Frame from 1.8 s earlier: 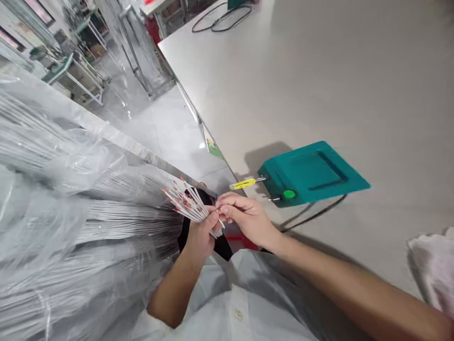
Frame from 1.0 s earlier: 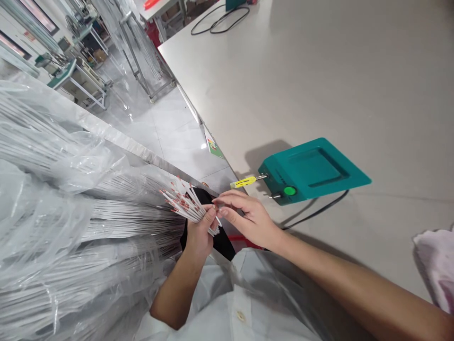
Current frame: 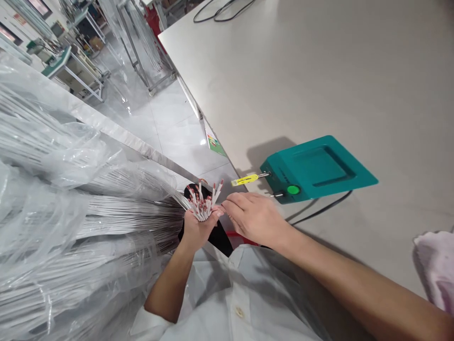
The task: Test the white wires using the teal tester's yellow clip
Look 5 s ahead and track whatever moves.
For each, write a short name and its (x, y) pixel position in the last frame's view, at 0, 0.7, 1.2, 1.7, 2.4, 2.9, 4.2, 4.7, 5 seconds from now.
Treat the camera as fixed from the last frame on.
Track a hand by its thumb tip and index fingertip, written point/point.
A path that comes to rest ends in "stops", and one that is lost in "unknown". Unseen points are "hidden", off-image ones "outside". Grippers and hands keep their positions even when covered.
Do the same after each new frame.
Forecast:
bundle of white wires with red tips: (202, 207) (195, 210) (205, 209) (206, 209) (205, 209) (201, 208) (210, 211) (211, 214) (200, 213)
left hand: (223, 211)/(223, 211) (219, 206)/(219, 206) (220, 212)/(221, 216) (221, 212)/(221, 217) (222, 210)/(222, 213) (218, 208)/(219, 210) (218, 215)/(219, 218) (220, 220)/(219, 222) (215, 215)/(215, 221)
right hand: (227, 208)/(225, 212) (221, 200)/(217, 201) (225, 212)/(221, 213) (220, 205)/(217, 210) (220, 204)/(220, 209) (224, 202)/(227, 208) (219, 208)/(219, 213) (220, 214)/(218, 218) (220, 219)/(217, 222)

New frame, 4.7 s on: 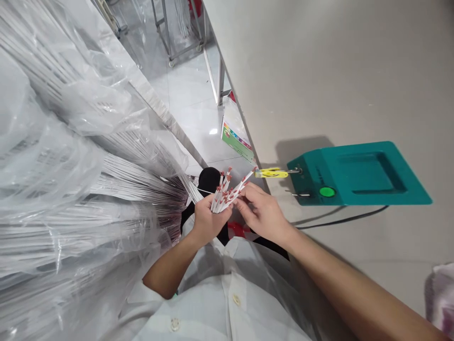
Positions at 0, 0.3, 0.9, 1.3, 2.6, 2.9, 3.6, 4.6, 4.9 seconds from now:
bundle of white wires with red tips: (224, 197) (214, 193) (220, 195) (224, 196) (221, 196) (215, 195) (214, 193) (231, 196) (229, 196)
right hand: (236, 199)/(233, 202) (236, 203)/(232, 206) (235, 196)/(235, 196) (238, 193)/(240, 200) (236, 194)/(234, 199) (239, 191)/(236, 194) (238, 190)/(233, 187) (242, 200)/(244, 208) (239, 194)/(245, 204)

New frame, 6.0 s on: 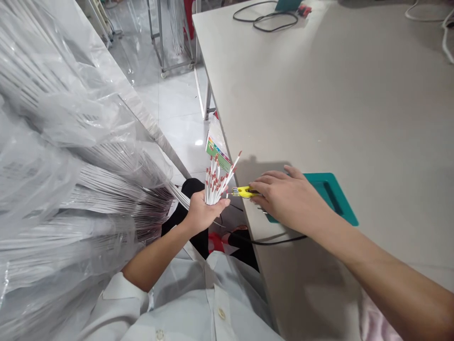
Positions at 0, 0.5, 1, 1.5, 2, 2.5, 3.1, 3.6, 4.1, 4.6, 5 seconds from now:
bundle of white wires with red tips: (216, 187) (225, 183) (219, 186) (205, 194) (197, 194) (205, 201) (207, 201) (216, 202) (204, 202) (209, 207) (192, 198)
left hand: (229, 200)/(227, 188) (234, 198)/(232, 193) (227, 199)/(225, 193) (224, 209)/(222, 210) (216, 206)/(216, 206) (223, 209)/(225, 213) (221, 206)/(222, 204) (224, 211)/(223, 211) (223, 210)/(224, 217) (224, 221)/(220, 230) (213, 216)/(214, 219)
right hand: (253, 195)/(253, 193) (255, 192)/(259, 195) (246, 201)/(248, 181) (222, 208)/(218, 203) (227, 247)/(225, 247) (232, 198)/(234, 212) (224, 212)/(217, 214) (227, 209)/(225, 209) (228, 207)/(223, 210) (226, 221)/(221, 224) (218, 212)/(215, 214)

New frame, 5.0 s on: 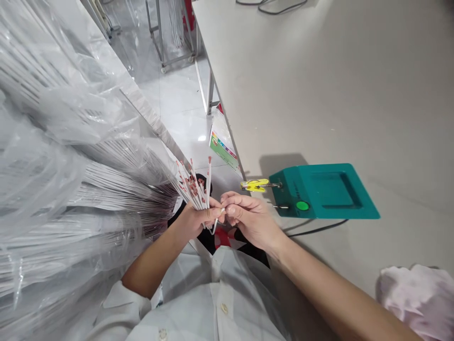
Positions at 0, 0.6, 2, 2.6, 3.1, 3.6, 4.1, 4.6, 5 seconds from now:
bundle of white wires with red tips: (199, 193) (205, 200) (216, 195) (222, 204) (213, 192) (218, 180) (225, 181) (212, 186) (204, 192)
left hand: (221, 211)/(222, 215) (228, 209)/(228, 217) (236, 207)/(235, 210) (228, 212)/(228, 213) (233, 205)/(230, 190) (242, 191)/(237, 177) (244, 193)/(240, 179) (231, 197)/(228, 188) (228, 209)/(229, 205)
right hand: (226, 207)/(223, 209) (230, 205)/(226, 207) (242, 205)/(233, 200) (234, 211)/(239, 218) (259, 196)/(257, 178) (267, 183)/(266, 190) (258, 188)/(258, 176) (250, 197)/(251, 180) (234, 208)/(229, 202)

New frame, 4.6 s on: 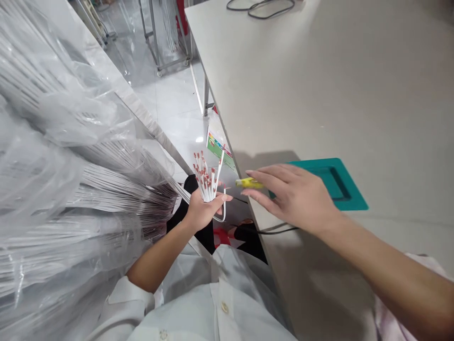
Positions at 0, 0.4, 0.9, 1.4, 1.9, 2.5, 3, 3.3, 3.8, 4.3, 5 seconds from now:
bundle of white wires with red tips: (208, 185) (200, 190) (204, 194) (198, 193) (201, 194) (211, 197) (216, 194) (203, 188) (215, 199) (194, 194) (210, 201)
left hand: (227, 194)/(224, 186) (224, 205)/(225, 202) (224, 209)/(226, 207) (223, 197)/(226, 196) (220, 195)/(222, 191) (230, 203)/(229, 204) (229, 210)/(224, 221) (223, 200)/(221, 210) (232, 214)/(231, 216) (222, 210)/(224, 215) (230, 207)/(232, 213)
right hand: (245, 193)/(244, 177) (229, 205)/(224, 199) (242, 218)/(236, 225) (233, 196)/(230, 203) (225, 206)/(221, 212) (231, 205)/(229, 201) (238, 209)/(232, 211) (239, 210)/(232, 212) (235, 212)/(228, 217) (223, 205)/(220, 208) (234, 206)/(227, 204)

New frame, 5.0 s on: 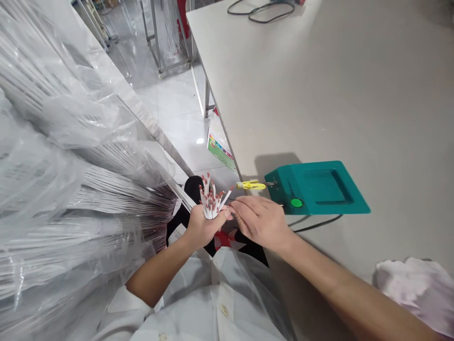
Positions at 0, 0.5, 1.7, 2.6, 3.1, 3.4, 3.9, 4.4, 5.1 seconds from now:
bundle of white wires with red tips: (211, 204) (205, 197) (210, 197) (230, 181) (225, 181) (213, 183) (209, 190) (217, 193) (216, 197)
left hand: (232, 210)/(233, 216) (226, 203)/(227, 208) (227, 202)/(224, 189) (238, 191)/(236, 185) (233, 192)/(231, 188) (228, 194)/(225, 192) (230, 202)/(229, 212) (233, 209)/(232, 215) (231, 204)/(230, 211)
right hand: (236, 208)/(228, 206) (244, 210)/(237, 212) (255, 195)/(250, 185) (264, 182)/(266, 194) (253, 188)/(251, 172) (248, 197)/(243, 187) (230, 204)/(227, 201) (235, 204)/(234, 207) (231, 196)/(231, 206)

